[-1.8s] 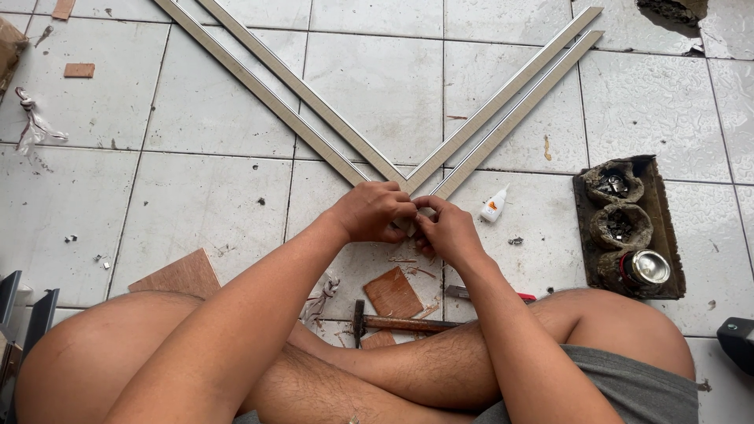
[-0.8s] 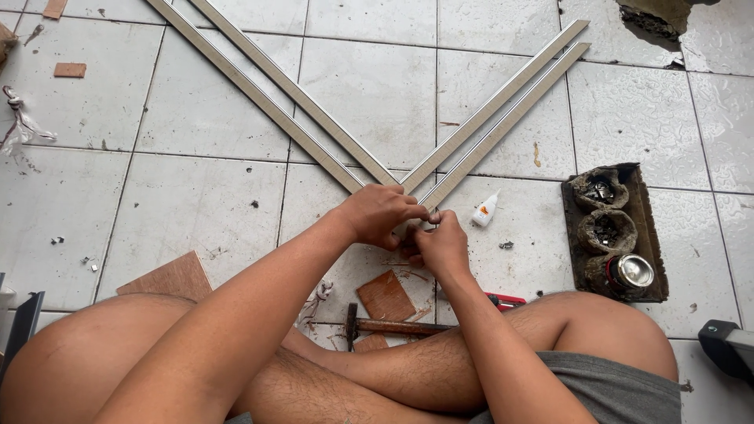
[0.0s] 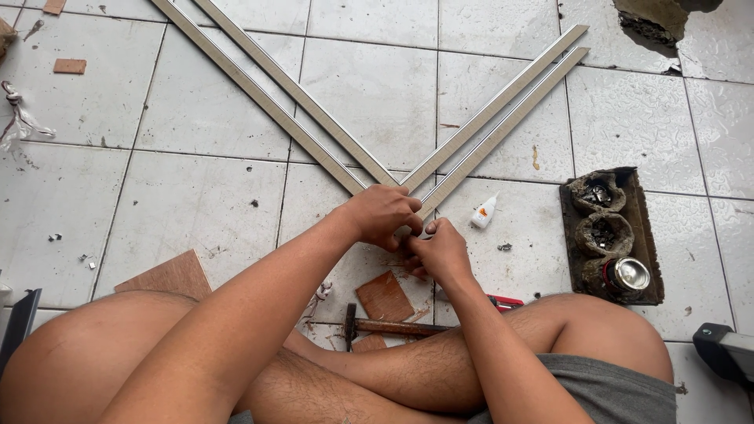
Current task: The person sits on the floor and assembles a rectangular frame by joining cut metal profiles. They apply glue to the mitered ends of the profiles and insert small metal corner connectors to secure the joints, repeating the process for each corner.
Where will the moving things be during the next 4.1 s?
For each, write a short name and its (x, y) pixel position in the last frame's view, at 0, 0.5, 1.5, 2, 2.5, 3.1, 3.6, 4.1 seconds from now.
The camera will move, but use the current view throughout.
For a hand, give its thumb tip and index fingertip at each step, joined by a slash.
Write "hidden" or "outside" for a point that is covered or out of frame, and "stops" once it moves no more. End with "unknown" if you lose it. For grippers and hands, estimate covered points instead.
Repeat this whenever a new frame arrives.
small white glue bottle: (483, 213) (483, 213) (429, 256) (422, 253) (424, 252) (422, 252) (451, 246) (496, 220)
right hand: (409, 240)/(427, 233) (511, 200)/(520, 208) (420, 266)/(435, 263) (417, 261)/(431, 258) (418, 258)/(431, 258) (419, 260)/(430, 258) (440, 254)/(447, 249) (491, 228)/(503, 215)

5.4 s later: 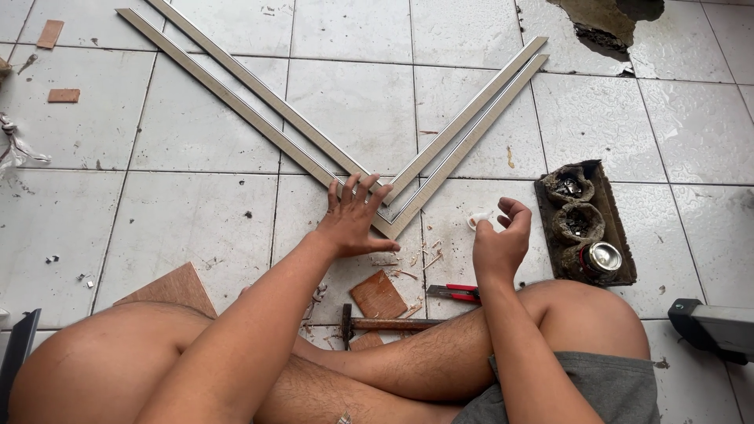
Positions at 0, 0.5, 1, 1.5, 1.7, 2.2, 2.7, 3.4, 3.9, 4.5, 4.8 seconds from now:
L-shaped metal frame section: (391, 232) (393, 235) (393, 235) (393, 235) (392, 235) (394, 251) (382, 279) (385, 283) (383, 280) (378, 282) (376, 280)
left hand: (397, 247)/(388, 186) (387, 185)/(384, 194) (379, 187)/(377, 192) (387, 248)/(384, 215) (386, 244)/(379, 217) (406, 265)/(384, 205) (349, 254)/(335, 241) (352, 258)/(340, 248) (349, 252)/(338, 247) (347, 252)/(333, 249) (350, 246)/(338, 239)
right hand: (486, 227)/(504, 200) (432, 223)/(434, 215) (453, 216)/(432, 247) (446, 221)/(421, 235) (437, 225)/(417, 237) (423, 221)/(415, 244) (396, 261)/(398, 270) (381, 267)/(392, 265) (400, 252)/(390, 257) (397, 251)/(386, 261) (397, 260)/(390, 260)

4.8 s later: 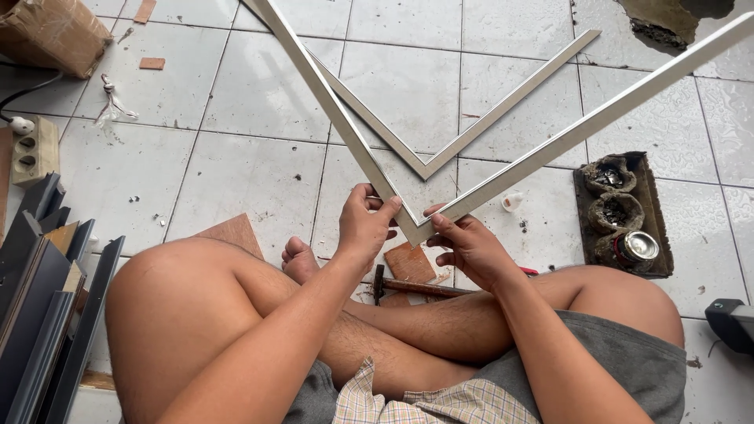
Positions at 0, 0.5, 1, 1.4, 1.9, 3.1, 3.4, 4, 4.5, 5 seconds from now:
L-shaped metal frame section: (416, 234) (409, 210) (417, 193) (416, 193) (407, 188) (405, 190) stops
small white glue bottle: (511, 203) (511, 203) (511, 203) (511, 203) (511, 203) (453, 198) stops
left hand: (395, 201)/(383, 197) (400, 182)/(366, 133) (418, 214)/(438, 162) (421, 208)/(426, 184) (418, 200)/(414, 184) (409, 200)/(410, 186) stops
right hand: (437, 217)/(429, 221) (423, 219)/(425, 205) (426, 208)/(432, 189) (426, 211)/(435, 190) (472, 217)/(470, 181) (447, 210)/(441, 199) (444, 209)/(437, 199) (436, 207)/(434, 198) stops

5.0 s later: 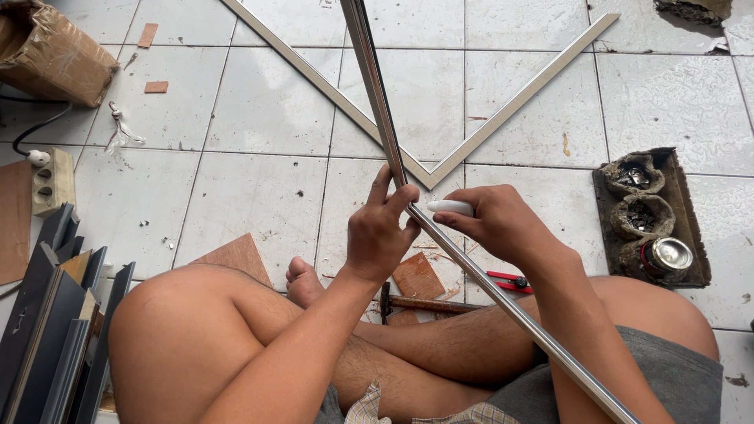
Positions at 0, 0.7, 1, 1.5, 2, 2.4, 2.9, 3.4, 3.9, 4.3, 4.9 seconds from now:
L-shaped metal frame section: (409, 206) (407, 207) (404, 207) (402, 204) (401, 200) (403, 195) (404, 191) (405, 195) (406, 202) (420, 214) (446, 212)
small white glue bottle: (451, 207) (523, 201) (524, 206) (522, 211) stops
left hand: (415, 211)/(413, 200) (415, 214)/(414, 200) (415, 215)/(411, 196) (412, 215)/(406, 191) (413, 210)/(405, 163) (422, 208)/(408, 158) (422, 210)/(406, 160) (424, 210)/(409, 158) (419, 209)/(409, 152) (425, 227)/(425, 174) (428, 224)/(425, 189)
right hand: (440, 220)/(438, 209) (516, 209)/(519, 194) (520, 214)/(524, 198) (433, 254)/(449, 200) (436, 230)/(434, 206) (439, 229)/(436, 206) (438, 229)/(433, 208) (442, 228)/(440, 204) (445, 223)/(443, 200) (456, 223)/(453, 205) (478, 212)/(476, 197)

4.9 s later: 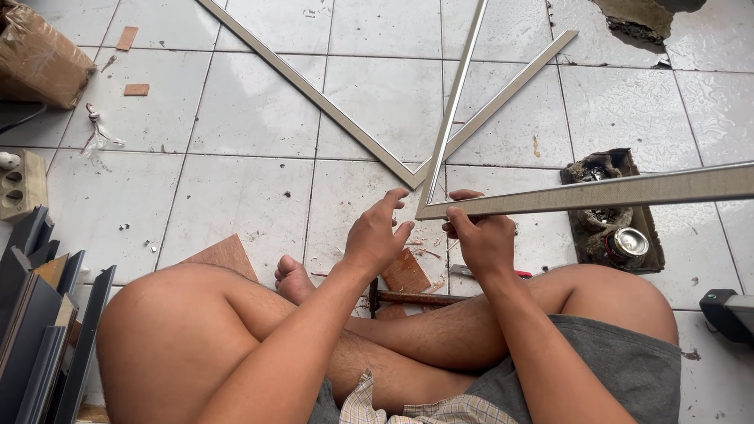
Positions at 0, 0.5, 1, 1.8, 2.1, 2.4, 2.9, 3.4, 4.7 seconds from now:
small white glue bottle: (492, 209) (492, 209) (492, 209) (492, 209) (492, 209) (491, 206) (435, 223) stops
left hand: (407, 225)/(403, 191) (428, 242)/(436, 197) (420, 211)/(416, 195) (396, 202)/(384, 189) (389, 202)/(374, 192) stops
right hand: (453, 212)/(451, 198) (444, 209)/(444, 196) (418, 209)/(422, 183) (512, 200)/(534, 182) (492, 213)/(519, 186) (487, 208)/(490, 200) (424, 231)/(429, 222) stops

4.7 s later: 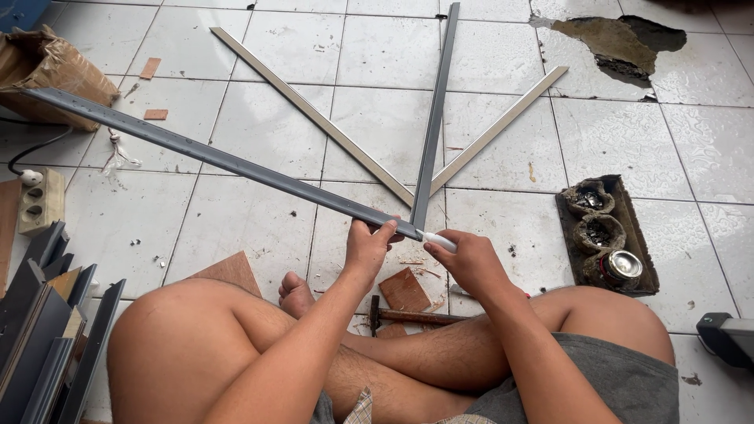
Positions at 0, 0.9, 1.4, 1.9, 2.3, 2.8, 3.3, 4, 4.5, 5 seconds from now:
small white glue bottle: (439, 240) (440, 243) (440, 243) (440, 243) (442, 246) (476, 222) (497, 229) (493, 235) stops
right hand: (428, 248)/(431, 242) (428, 249)/(431, 243) (429, 250)/(431, 245) (430, 249)/(432, 244) (430, 252)/(433, 248) (473, 222)/(475, 221) (495, 238)/(497, 221) (423, 231)/(420, 233) (425, 223)/(418, 243) (424, 230)/(422, 215)

